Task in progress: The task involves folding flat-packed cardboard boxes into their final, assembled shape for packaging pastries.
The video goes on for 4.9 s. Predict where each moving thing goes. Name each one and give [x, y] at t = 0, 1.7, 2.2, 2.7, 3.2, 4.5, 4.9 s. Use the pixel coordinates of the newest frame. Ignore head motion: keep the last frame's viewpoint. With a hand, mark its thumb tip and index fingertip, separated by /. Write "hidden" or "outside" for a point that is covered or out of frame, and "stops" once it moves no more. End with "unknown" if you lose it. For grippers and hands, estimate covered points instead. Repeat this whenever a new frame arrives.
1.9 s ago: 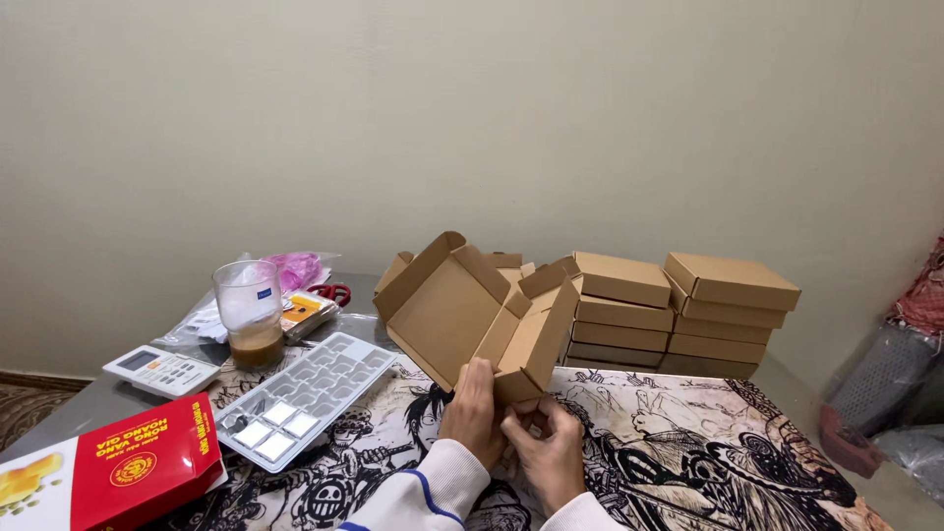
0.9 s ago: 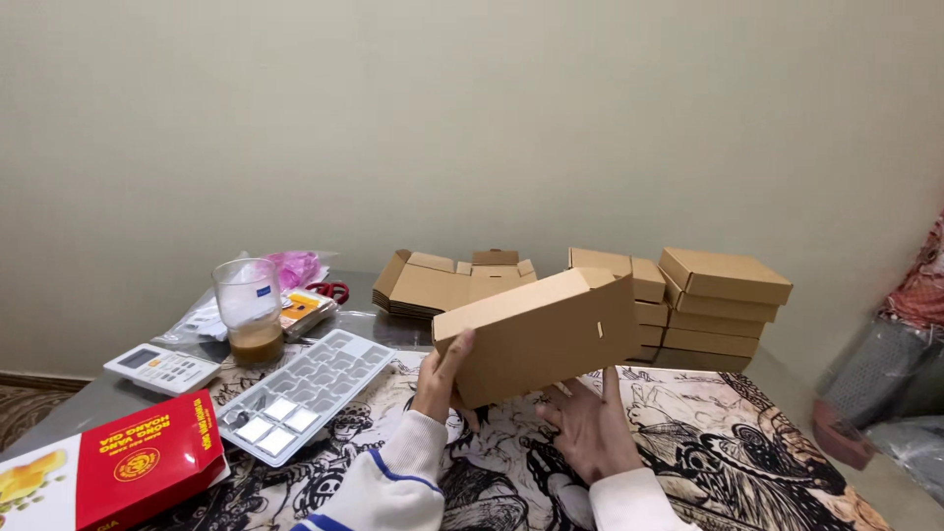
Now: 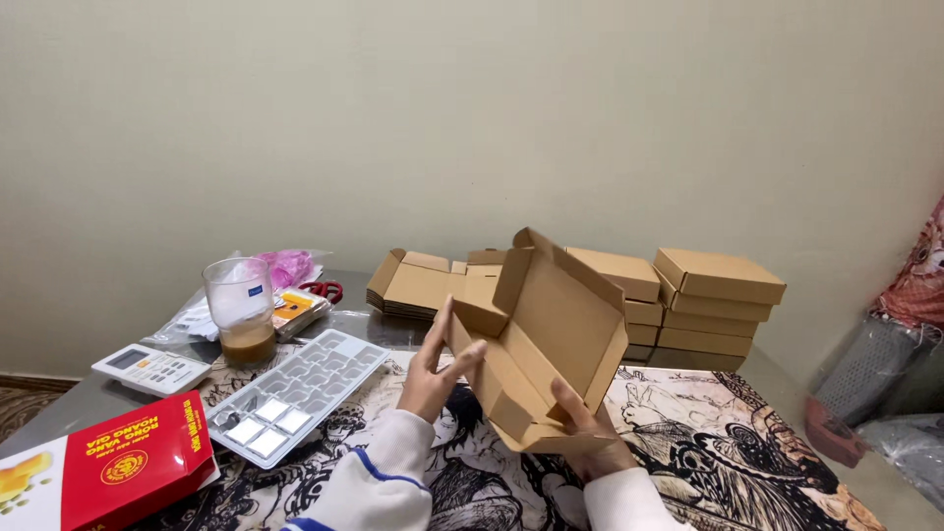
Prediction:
brown cardboard box: [534, 347] [562, 344] [562, 338] [543, 338] [491, 335] [478, 328] [475, 333]
left hand: [483, 347]/[447, 292] [534, 408]/[513, 375] [524, 389]/[507, 373] [519, 405]/[512, 349] [514, 413]/[514, 381] [499, 394]/[479, 359] [498, 396]/[479, 365]
right hand: [554, 379]/[530, 399] [593, 364]/[564, 374] [608, 361]/[569, 357] [560, 377]/[570, 373] [516, 392]/[564, 346] [505, 392]/[506, 391] [503, 397]/[502, 399]

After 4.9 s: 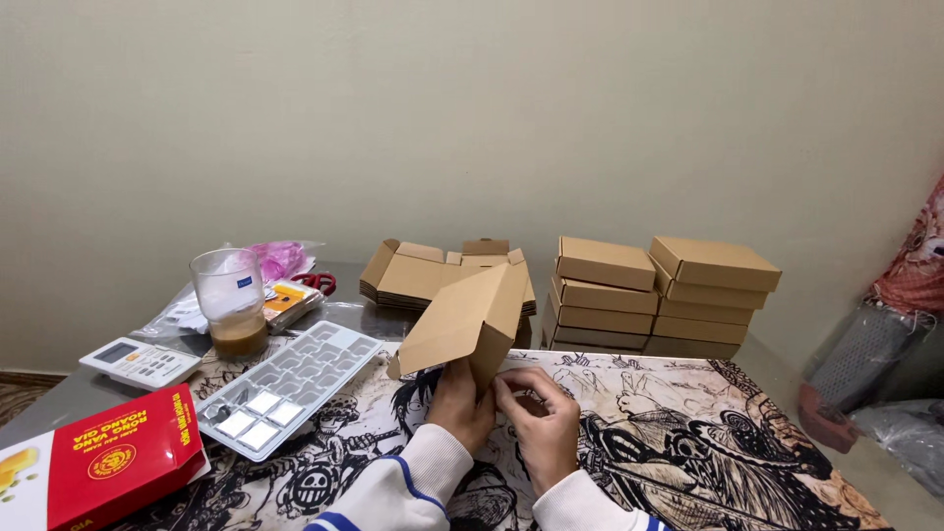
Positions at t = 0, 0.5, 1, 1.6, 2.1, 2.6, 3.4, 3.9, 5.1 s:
brown cardboard box: [469, 320] [476, 320] [478, 320] [470, 322] [491, 326] [525, 328] [514, 328] [520, 322] [507, 375]
left hand: [492, 383]/[473, 353] [492, 387]/[479, 357] [492, 388]/[481, 357] [489, 380]/[480, 360] [495, 405]/[504, 356] [533, 399]/[526, 344] [423, 332]/[436, 319] [450, 334]/[454, 332] [431, 328]/[435, 344]
right hand: [496, 383]/[496, 385] [498, 387]/[498, 388] [496, 391]/[498, 390] [502, 378]/[517, 360] [521, 367]/[560, 328] [576, 357]/[591, 341] [577, 353]/[559, 365] [595, 350]/[587, 347] [578, 366]/[563, 375]

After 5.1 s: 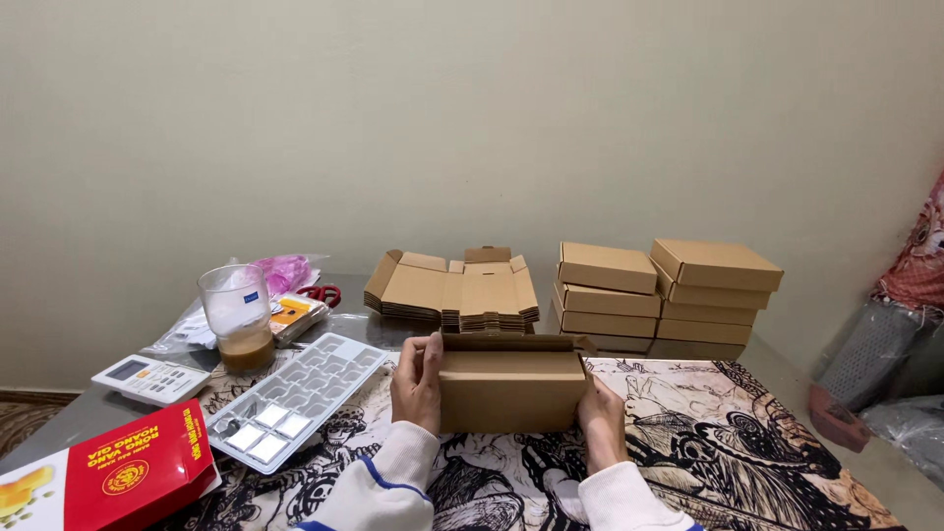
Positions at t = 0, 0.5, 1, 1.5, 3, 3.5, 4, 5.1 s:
brown cardboard box: [510, 383] [513, 385] [512, 380] [518, 392] hidden [450, 313] [499, 310] [601, 251]
left hand: [434, 339]/[438, 355] [476, 356]/[443, 341] [475, 354]/[439, 309] [454, 348]/[464, 343] unknown
right hand: [581, 372]/[567, 381] [603, 356]/[589, 353] [590, 356]/[591, 341] [587, 352]/[581, 349] [518, 328]/[527, 293] [509, 347]/[513, 330] [502, 354]/[499, 336] [531, 354]/[523, 343]

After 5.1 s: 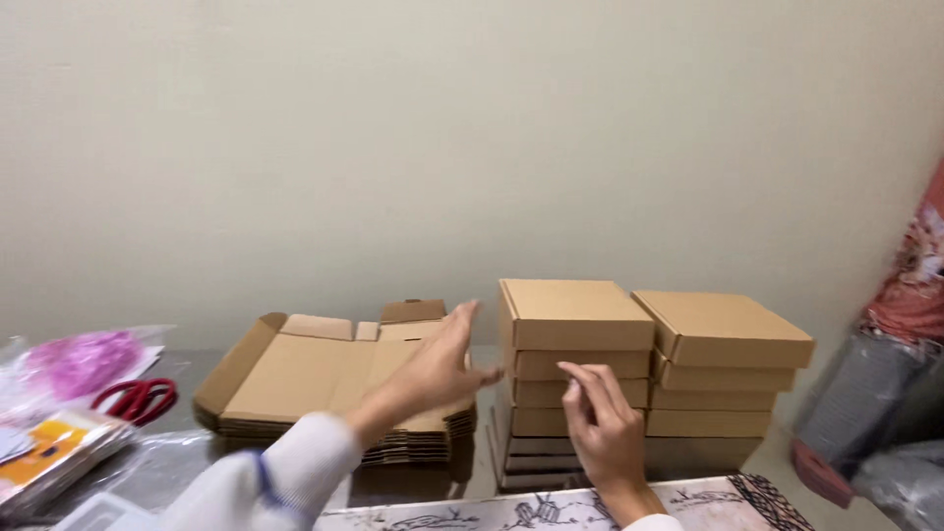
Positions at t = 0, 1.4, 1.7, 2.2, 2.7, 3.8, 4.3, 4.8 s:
flat cardboard box blank: [351, 372] [461, 264] [463, 263] [462, 257] [461, 232] [443, 291] [475, 296] [512, 199]
left hand: [506, 379]/[474, 300] [527, 388]/[531, 341] [532, 393]/[533, 341] [531, 389]/[526, 329] [534, 386]/[532, 344] [418, 357]/[404, 358] [373, 340]/[403, 335] [447, 359]/[466, 377]
right hand: [574, 384]/[561, 366] [520, 301]/[520, 304] [519, 304]/[513, 301] [520, 285]/[513, 280] [545, 261]/[509, 245] [624, 329]/[606, 332] [612, 326]/[619, 340] [581, 342]/[574, 344]

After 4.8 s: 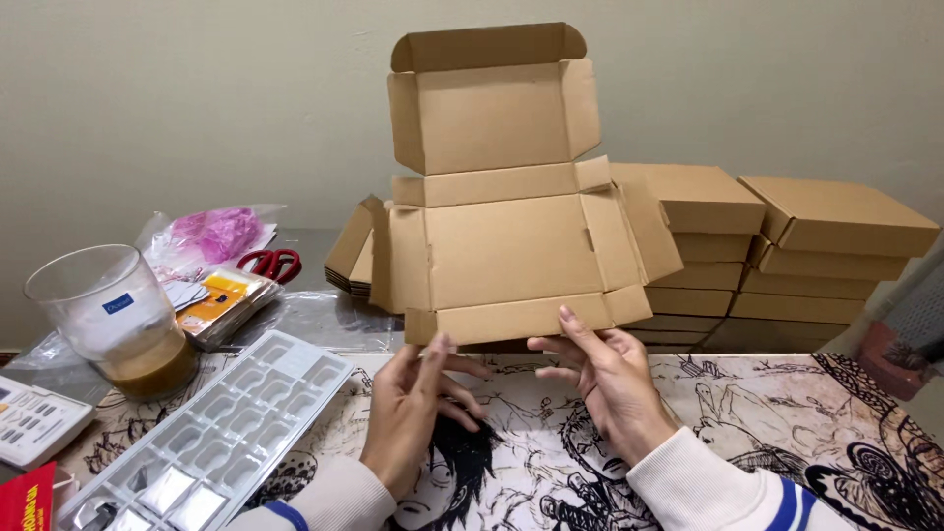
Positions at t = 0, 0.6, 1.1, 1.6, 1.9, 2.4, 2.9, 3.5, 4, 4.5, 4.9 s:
flat cardboard box blank: [499, 187] [489, 210] [491, 199] [497, 212] [488, 212] [496, 229] [491, 233] [459, 212] [463, 189] [462, 224] [461, 231]
left hand: [442, 339]/[460, 355] [430, 333]/[435, 350] [437, 338]/[443, 355] [436, 333]/[444, 350] [436, 334]/[436, 355] [439, 337]/[441, 358] [447, 339]/[448, 353] [416, 325]/[407, 331] [390, 292]/[382, 325] [441, 339]/[419, 312] [483, 367]/[472, 361]
right hand: [565, 320]/[559, 323] [579, 314]/[579, 329] [582, 312]/[583, 329] [579, 314]/[583, 320] [576, 315]/[580, 327] [561, 327]/[558, 333] [541, 345]/[531, 343] [588, 314]/[585, 319] [548, 341]/[554, 360] [531, 360]/[529, 364] [532, 358]/[530, 355]

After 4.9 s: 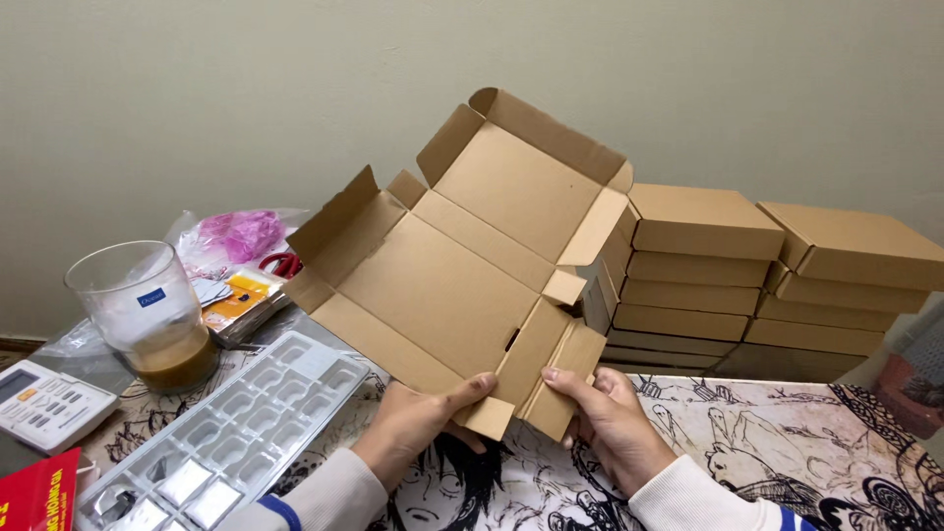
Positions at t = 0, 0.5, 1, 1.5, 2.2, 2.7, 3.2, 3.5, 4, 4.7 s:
flat cardboard box blank: [481, 245] [525, 244] [536, 254] [571, 277] [552, 276] [541, 277] [547, 275] [550, 274] [509, 264] [427, 286]
left hand: [498, 380]/[486, 374] [469, 359]/[460, 351] [472, 361]/[474, 366] [487, 369]/[486, 378] [477, 372]/[470, 364] [472, 369]/[468, 368] [470, 364]/[465, 358] [455, 336]/[423, 367] [547, 411]/[533, 428] [459, 361]/[462, 377]
right hand: [546, 374]/[543, 371] [543, 370]/[540, 374] [557, 356]/[564, 358] [555, 363]/[567, 351] [571, 353]/[568, 356] [597, 333]/[594, 341] [616, 326]/[636, 338] [626, 326]/[634, 326] [576, 347]/[577, 357] [552, 362]/[560, 378]

